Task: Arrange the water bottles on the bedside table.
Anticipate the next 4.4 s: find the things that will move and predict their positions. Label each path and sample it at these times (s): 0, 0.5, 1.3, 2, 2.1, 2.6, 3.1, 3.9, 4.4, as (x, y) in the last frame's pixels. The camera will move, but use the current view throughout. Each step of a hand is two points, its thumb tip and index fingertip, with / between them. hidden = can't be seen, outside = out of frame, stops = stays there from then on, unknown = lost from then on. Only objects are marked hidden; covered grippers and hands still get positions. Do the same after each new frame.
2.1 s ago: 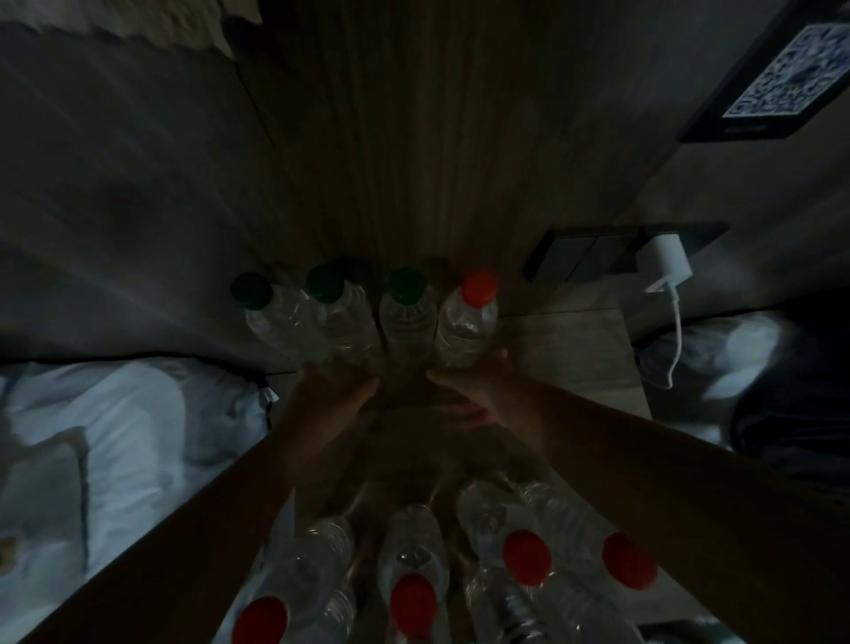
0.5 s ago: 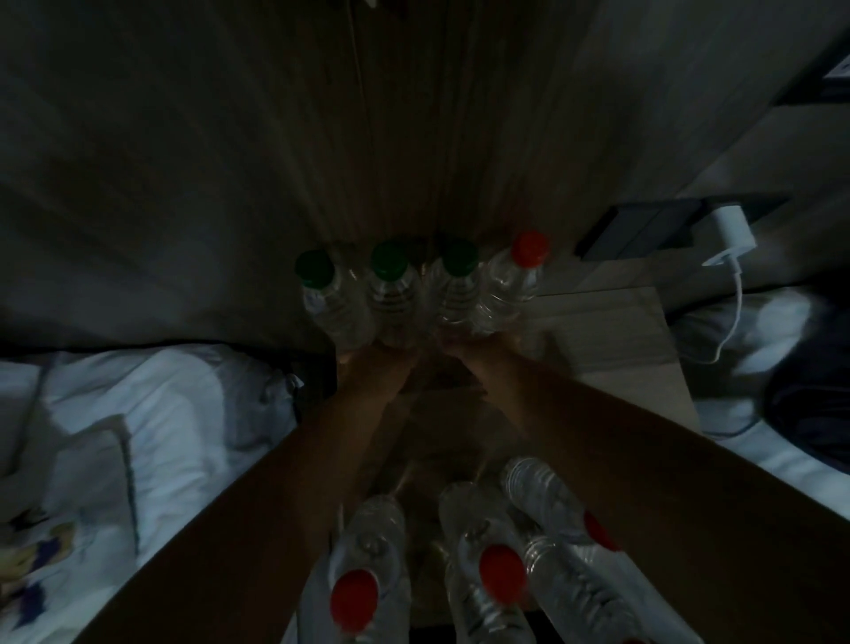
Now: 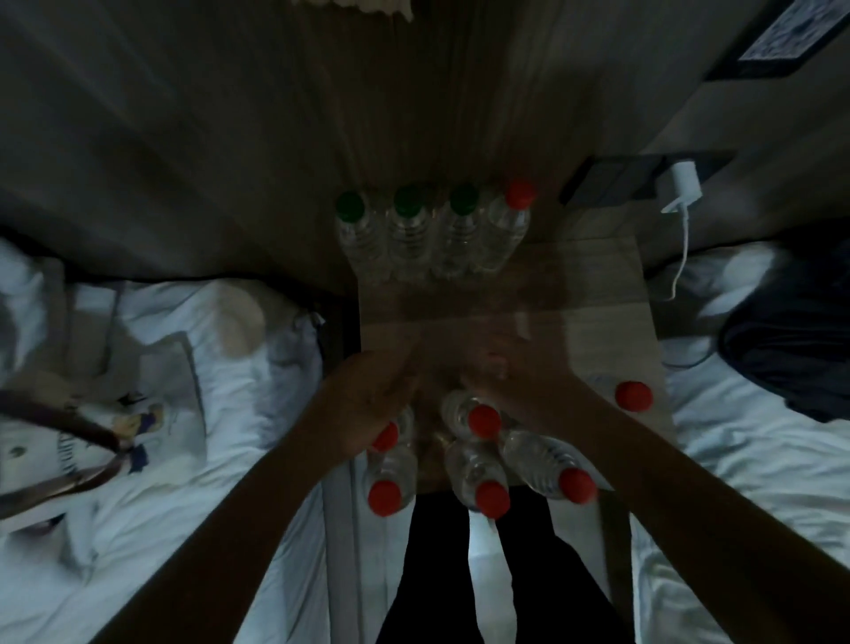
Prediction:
red-capped clear water bottle: (392, 429) (394, 418) (383, 344) (372, 280) (371, 281) (364, 281) stops
red-capped clear water bottle: (470, 416) (468, 415) (441, 346) (413, 280) stops
red-capped clear water bottle: (524, 392) (524, 392) (524, 392) (524, 392) (524, 392) (524, 392) (524, 392) (538, 389) (542, 396)
red-capped clear water bottle: (612, 394) (612, 394) (612, 394) hidden hidden hidden hidden (619, 410) (616, 407)
left hand: (414, 386)/(419, 373) (397, 435)/(389, 406) (386, 337)/(366, 322) (381, 265)/(365, 250) (377, 268)/(363, 256) (374, 276)/(355, 242) (426, 374)/(401, 331) (583, 407)/(562, 364) (587, 407)/(561, 382)
right hand: (464, 373)/(462, 347) (468, 433)/(469, 407) (425, 349)/(442, 339) (407, 262)/(417, 274) (404, 261)/(413, 270) (399, 274)/(408, 249) (537, 345)/(531, 323) (621, 418)/(623, 398) (612, 417)/(619, 398)

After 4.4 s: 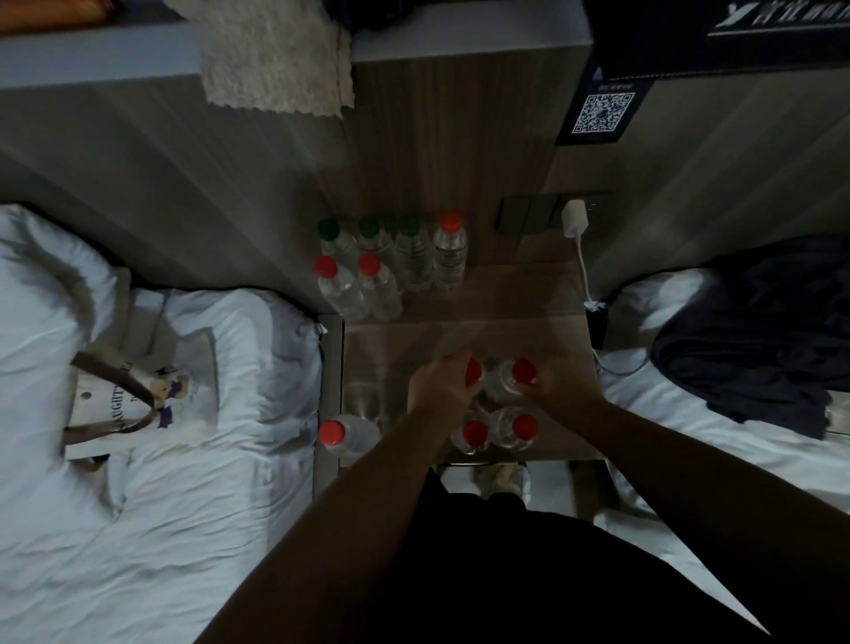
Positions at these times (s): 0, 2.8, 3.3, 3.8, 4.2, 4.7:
red-capped clear water bottle: (467, 374) (419, 288) (420, 286) (413, 283) stops
red-capped clear water bottle: (511, 377) (456, 285) (459, 283) (452, 282) stops
left hand: (485, 373)/(472, 358) (378, 305)/(352, 318) (385, 302)/(342, 299) (368, 338)/(355, 330) (353, 417)/(347, 399) (358, 433)/(345, 410)
right hand: (510, 386)/(522, 374) (404, 297)/(450, 306) (411, 308)/(456, 301) (408, 315)/(439, 310) (394, 407)/(411, 362) (390, 446)/(396, 417)

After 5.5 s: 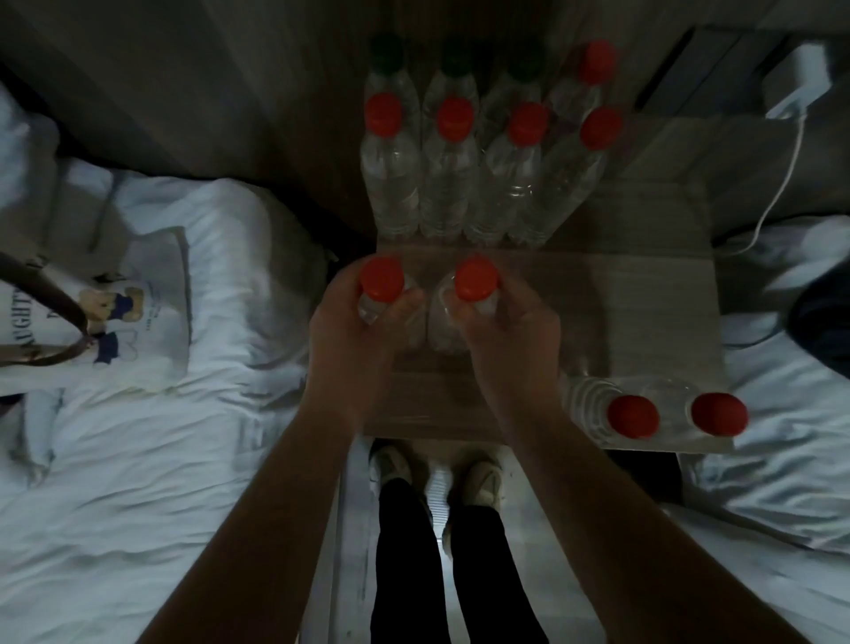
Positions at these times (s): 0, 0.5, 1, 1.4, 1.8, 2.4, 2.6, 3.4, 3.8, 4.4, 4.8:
red-capped clear water bottle: (392, 303) (388, 224) (389, 214) (391, 224) (387, 219) (388, 210) (386, 218) stops
red-capped clear water bottle: (465, 304) (452, 233) (452, 221) (455, 230) (453, 228) (455, 224) (452, 224) (445, 224) stops
red-capped clear water bottle: (607, 409) (607, 409) (607, 409) (607, 409) (607, 409) (607, 409) (607, 409) (607, 409) (591, 409) (556, 378) (504, 295)
red-capped clear water bottle: (684, 409) (684, 409) (684, 409) (684, 409) (684, 409) (684, 409) (684, 409) (684, 409) (665, 409) (644, 372) (586, 302)
left hand: (416, 292)/(397, 259) (414, 202)/(395, 186) (416, 193)/(385, 169) (420, 260)/(378, 206) (415, 249)/(382, 200) (425, 240)/(381, 194) (421, 253)/(363, 205) (514, 437)/(481, 396) (617, 435)/(558, 381) (572, 403)/(539, 374) (521, 321)/(487, 291)
right hand: (448, 292)/(453, 288) (433, 210)/(444, 197) (432, 197)/(449, 178) (425, 250)/(450, 226) (427, 248)/(452, 220) (425, 251)/(459, 220) (422, 247)/(468, 210) (579, 454)/(583, 446) (591, 426)/(603, 405) (576, 391)/(591, 386) (542, 322)/(566, 300)

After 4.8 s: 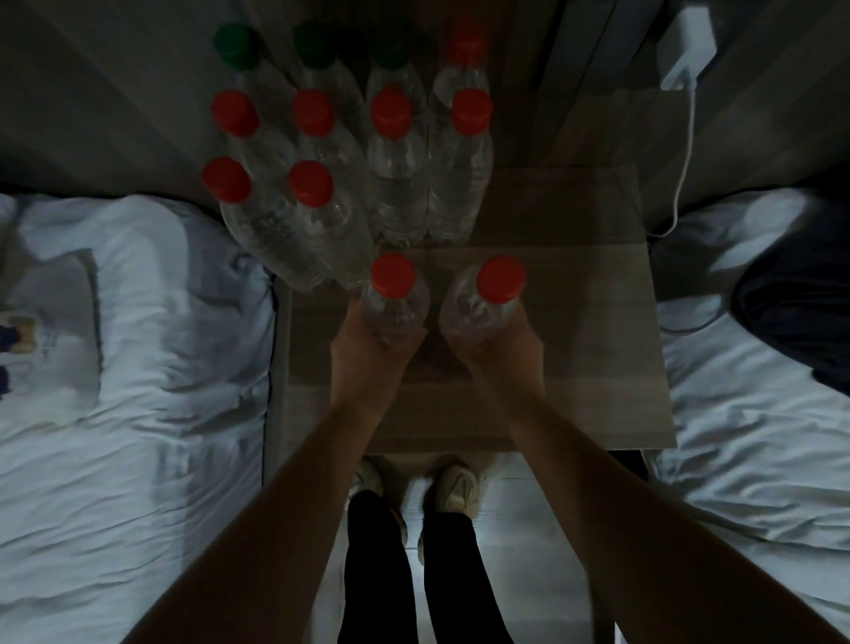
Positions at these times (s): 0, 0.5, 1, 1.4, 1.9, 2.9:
red-capped clear water bottle: (396, 299) (399, 285) (400, 281) (395, 241) (399, 225) (397, 223)
red-capped clear water bottle: (479, 300) (468, 292) (469, 291) (465, 251) (465, 228) (464, 220)
left hand: (426, 325)/(391, 295) (439, 307)/(393, 266) (425, 321)/(405, 311) (420, 289)/(413, 293) (420, 269)/(412, 270) (361, 266)/(284, 235)
right hand: (449, 323)/(478, 298) (441, 315)/(470, 290) (451, 334)/(465, 316) (444, 294)/(457, 286) (443, 273)/(458, 261) (384, 270)/(477, 229)

